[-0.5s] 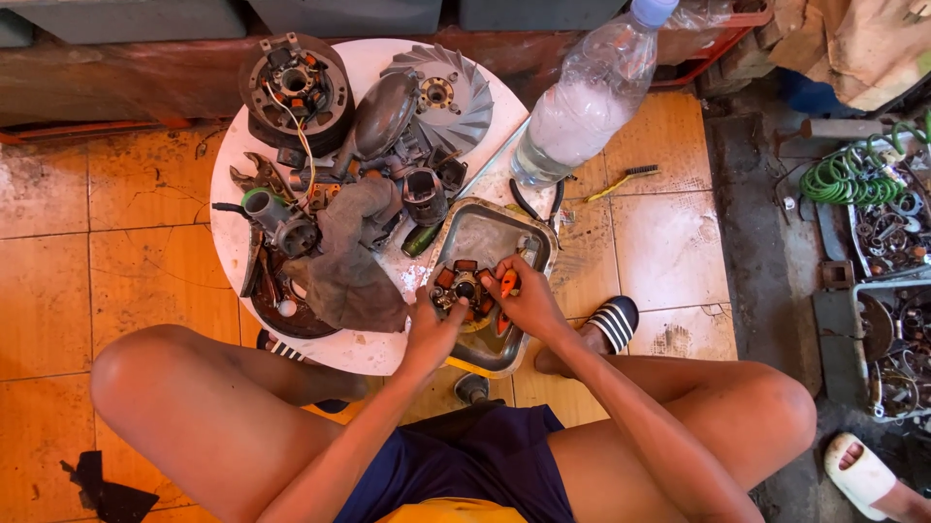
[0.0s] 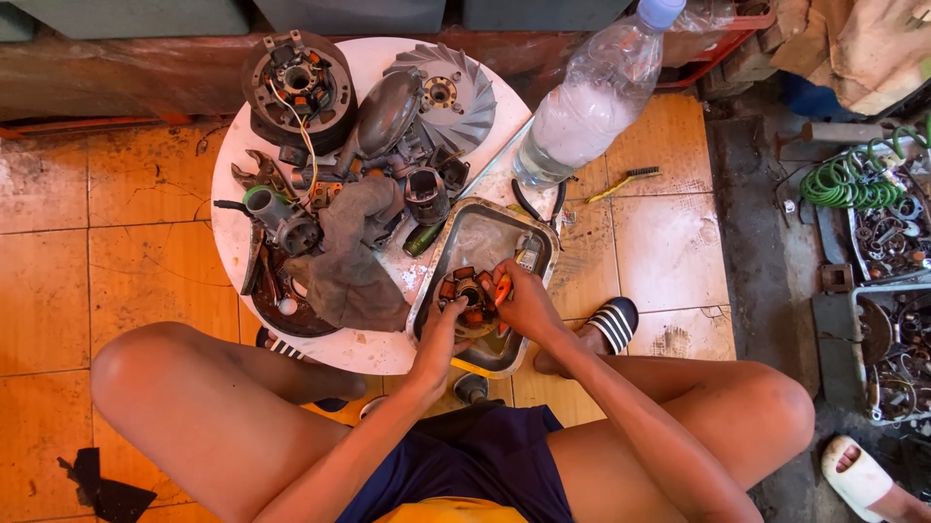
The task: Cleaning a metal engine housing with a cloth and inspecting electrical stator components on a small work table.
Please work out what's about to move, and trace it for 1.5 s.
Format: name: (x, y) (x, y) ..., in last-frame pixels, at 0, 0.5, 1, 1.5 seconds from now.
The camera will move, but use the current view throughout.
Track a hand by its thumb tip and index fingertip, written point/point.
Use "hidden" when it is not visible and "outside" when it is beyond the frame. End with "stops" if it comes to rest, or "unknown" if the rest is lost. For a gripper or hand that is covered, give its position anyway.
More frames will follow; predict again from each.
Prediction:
orange-handled brush: (503, 291) (505, 295) (526, 267) (527, 281)
left hand: (474, 289)/(439, 292) (440, 279)/(440, 275) (422, 277)/(428, 272) (439, 293)/(430, 290)
right hand: (484, 288)/(496, 288) (481, 285)/(490, 282) (515, 254)/(506, 257) (509, 263)/(497, 282)

